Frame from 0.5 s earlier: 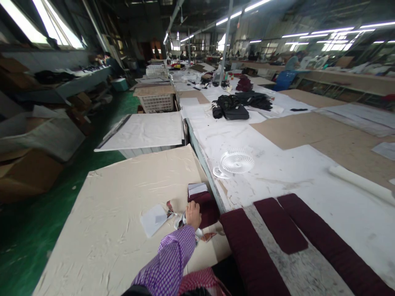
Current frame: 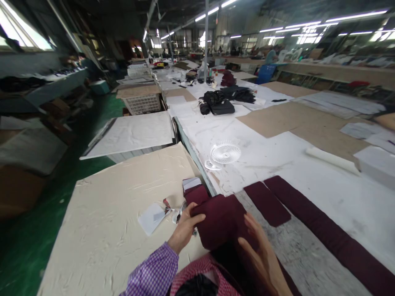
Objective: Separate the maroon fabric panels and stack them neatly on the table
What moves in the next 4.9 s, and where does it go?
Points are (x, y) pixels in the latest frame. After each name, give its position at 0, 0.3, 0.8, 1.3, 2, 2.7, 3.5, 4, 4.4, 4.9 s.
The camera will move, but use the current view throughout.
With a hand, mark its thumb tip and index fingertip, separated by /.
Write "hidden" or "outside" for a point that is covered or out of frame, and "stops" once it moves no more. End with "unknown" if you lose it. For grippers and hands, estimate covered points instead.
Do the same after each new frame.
small stack of maroon fabric panels: (219, 221) (220, 227) (213, 226) (215, 217) (212, 221) (211, 222) (209, 220) (209, 223) (208, 226) (210, 228)
left hand: (205, 215)/(200, 207) (196, 211)/(220, 213) (206, 224)/(222, 219) (213, 229)/(214, 210) (209, 217)/(215, 212) (205, 215)/(211, 215) (202, 215)/(210, 212) (202, 218)/(211, 216) (204, 224)/(209, 220) (208, 230)/(211, 221)
right hand: (244, 239)/(247, 219) (232, 228)/(231, 214) (212, 233)/(218, 215) (221, 226)/(219, 211) (218, 222)/(217, 216) (209, 231)/(209, 219) (208, 232)/(207, 220) (209, 230)/(208, 224) (210, 233)/(208, 229) (208, 237)/(206, 237)

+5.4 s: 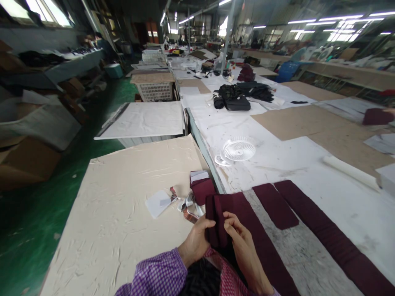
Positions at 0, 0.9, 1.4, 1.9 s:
small stack of maroon fabric panels: (217, 220) (220, 216) (216, 218) (192, 196)
maroon fabric panel: hidden hidden (230, 221) (250, 213)
left hand: (216, 223)/(219, 214) (221, 220)/(223, 211) (216, 216)/(224, 208) (188, 193)/(190, 190)
right hand: (226, 224)/(226, 231) (221, 223)/(222, 227) (233, 215)/(233, 221) (258, 214)/(255, 215)

